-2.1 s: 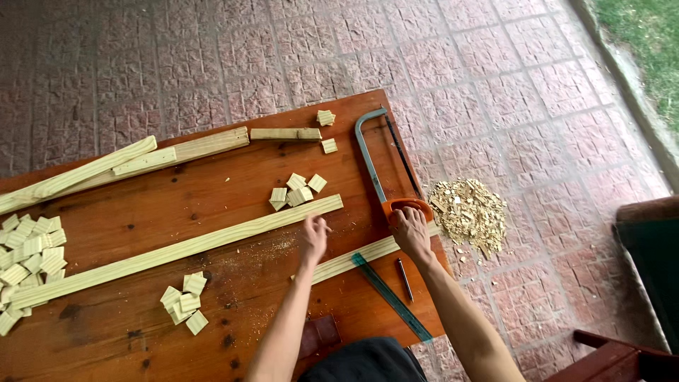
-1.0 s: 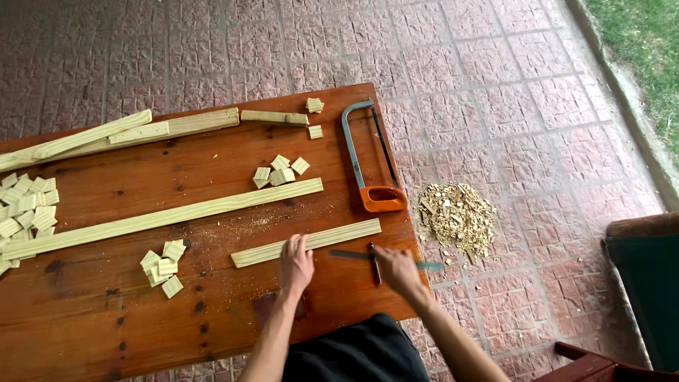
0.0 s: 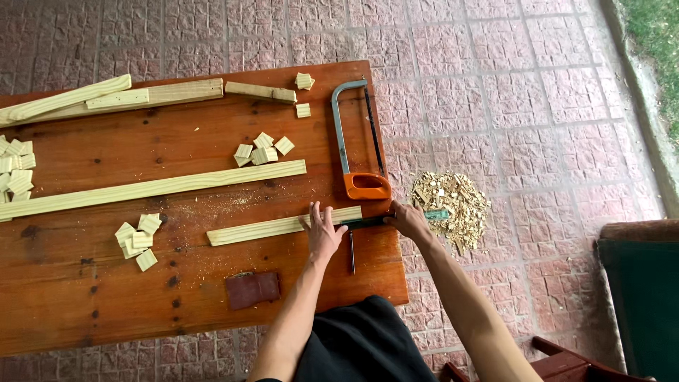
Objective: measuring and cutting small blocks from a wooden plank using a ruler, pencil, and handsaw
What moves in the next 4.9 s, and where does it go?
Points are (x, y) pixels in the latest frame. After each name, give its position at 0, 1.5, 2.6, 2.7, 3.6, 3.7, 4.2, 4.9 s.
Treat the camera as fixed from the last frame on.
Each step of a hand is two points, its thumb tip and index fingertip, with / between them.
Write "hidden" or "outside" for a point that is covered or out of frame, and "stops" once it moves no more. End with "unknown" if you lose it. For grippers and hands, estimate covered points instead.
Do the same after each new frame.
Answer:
dark pencil: (352, 251) (352, 251) (352, 251) (351, 252) (365, 213) stops
right hand: (382, 221)/(390, 213) (387, 219)/(389, 212) (355, 250)/(362, 257) (346, 256)/(357, 260) (352, 216)/(355, 211) stops

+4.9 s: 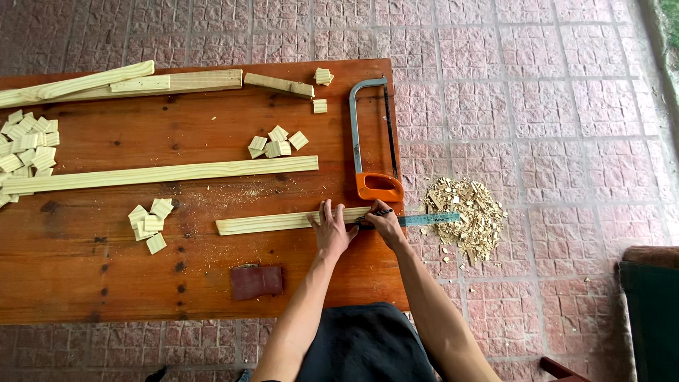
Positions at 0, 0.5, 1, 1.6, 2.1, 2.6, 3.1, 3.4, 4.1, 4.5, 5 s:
hacksaw with orange handle: (375, 142) (375, 142) (375, 142) (375, 142) (375, 142) (375, 142) (375, 142) (375, 142) (374, 144) (377, 148) (382, 162)
green transparent ruler: (407, 221) (407, 221) (405, 221) (412, 218) (366, 244) (365, 206) (358, 229) (345, 233) stops
dark pencil: (377, 215) (376, 215) (370, 231) (364, 238) (364, 238) (364, 238) (364, 238) (364, 238) hidden hidden hidden
short pale wooden plank: (294, 221) (293, 221) (294, 221) (292, 221) (290, 221) (291, 221) (280, 219) (281, 219) stops
left hand: (360, 227)/(342, 209) (361, 227)/(342, 209) (357, 228)/(342, 208) (348, 224)/(340, 209) (346, 224)/(337, 208) (348, 222)/(344, 210) (328, 216)/(329, 201) (336, 221)/(330, 201) (344, 224)/(341, 200) stops
right hand: (363, 217)/(368, 214) (364, 217)/(366, 213) (365, 235)/(370, 227) (405, 222)/(417, 220) (363, 237)/(375, 243) (368, 216)/(367, 206) (359, 242)/(356, 231) (344, 244)/(343, 234) (371, 215)/(371, 200) (373, 209)/(373, 192) (367, 226)/(373, 206)

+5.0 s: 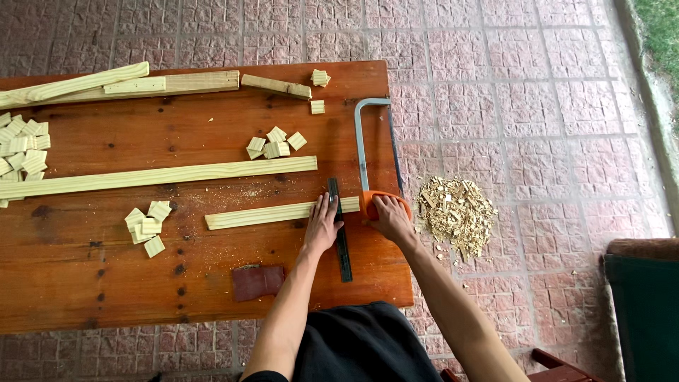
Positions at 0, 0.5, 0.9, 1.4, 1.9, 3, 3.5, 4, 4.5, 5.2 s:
hacksaw with orange handle: (380, 160) (377, 166) (376, 167) (376, 167) (376, 167) (376, 167) (376, 167) (376, 167) (376, 167) (429, 178)
green transparent ruler: (341, 230) (341, 229) (341, 230) (340, 229) (340, 230) (340, 231) (341, 231) (342, 230) (305, 258) (301, 255)
dark pencil: hidden hidden hidden (362, 251) (361, 192) (354, 194) (353, 196) (356, 219) (298, 254) (298, 254)
short pale wooden plank: (283, 213) (283, 212) (282, 214) (280, 212) (281, 212) (281, 213) (281, 212) (282, 212) (280, 213) (323, 207)
left hand: (344, 222)/(336, 197) (344, 221)/(337, 197) (344, 222)/(337, 198) (344, 220)/(338, 197) (345, 219)/(338, 195) (345, 221)/(339, 196) (345, 221)/(339, 196) (346, 221)/(338, 196) (306, 242)/(299, 224) (371, 209)/(372, 194)
right hand: (367, 223)/(372, 203) (373, 231)/(369, 216) (315, 263)/(318, 267) (358, 264)/(360, 258) (351, 192)/(347, 189) (347, 199)/(347, 195) (349, 200)/(348, 196) (355, 217)/(354, 215) (356, 227)/(358, 222) (432, 216)/(432, 220)

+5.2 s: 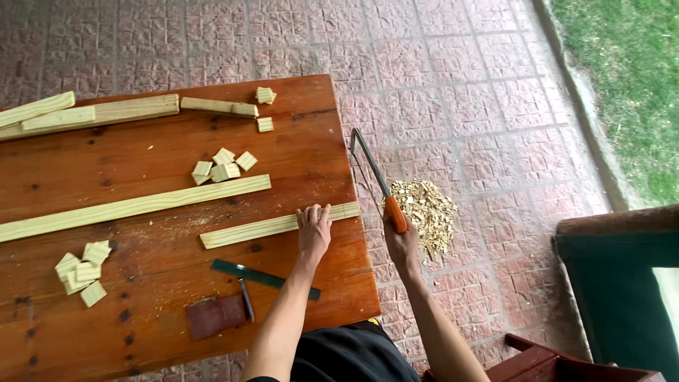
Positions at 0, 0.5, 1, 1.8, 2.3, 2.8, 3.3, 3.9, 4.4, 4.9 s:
hacksaw with orange handle: (379, 185) (375, 193) (372, 186) (364, 176) (371, 181) (374, 173) (358, 173) stops
short pale wooden plank: (280, 225) (294, 217) stops
left hand: (329, 222)/(329, 206) (349, 212)/(351, 197) stops
right hand: (386, 222)/(386, 225) (382, 218)/(381, 223) (377, 220)/(377, 226) (364, 200)/(366, 206) (370, 175)/(374, 183) (369, 160)/(375, 166) (355, 174)/(356, 179) (354, 171)/(356, 182) (355, 187)/(359, 197) (358, 186)/(362, 196)

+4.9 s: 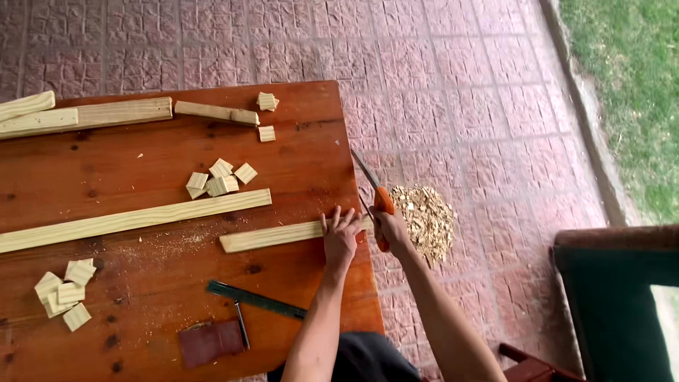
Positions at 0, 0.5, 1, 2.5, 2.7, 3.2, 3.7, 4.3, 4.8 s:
hacksaw with orange handle: (376, 197) (373, 197) (373, 196) (388, 215) (380, 198) (369, 194) (380, 200) (375, 197) (380, 203)
right hand: (370, 209)/(374, 221) (363, 195)/(366, 203) (368, 203)/(370, 210) (391, 231)/(391, 240) (380, 215)/(383, 222) (368, 213)/(370, 218) (381, 204)/(381, 203) (369, 198)/(374, 209) (377, 203)/(378, 211)

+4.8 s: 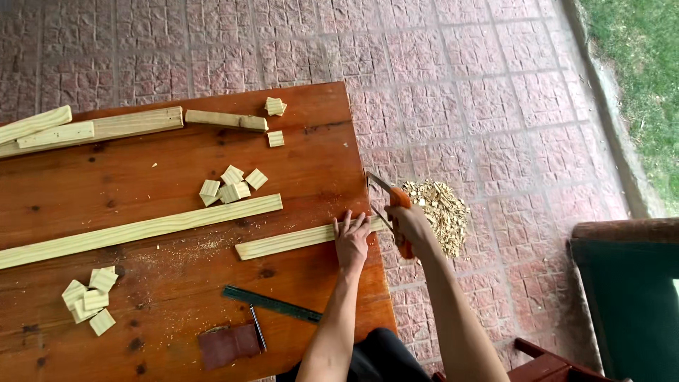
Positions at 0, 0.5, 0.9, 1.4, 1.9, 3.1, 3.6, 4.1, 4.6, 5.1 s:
hacksaw with orange handle: (392, 209) (397, 218) (390, 215) (391, 212) (386, 204) (394, 218) (396, 214) (393, 210) (394, 211) (380, 197)
right hand: (388, 209)/(390, 217) (402, 230)/(401, 239) (391, 230)/(393, 240) (390, 224)/(393, 234) (382, 214)/(384, 221) (395, 240)/(398, 246) (398, 227)/(399, 238) (397, 224)/(397, 232) (397, 213)/(396, 222) (379, 213)/(383, 219)

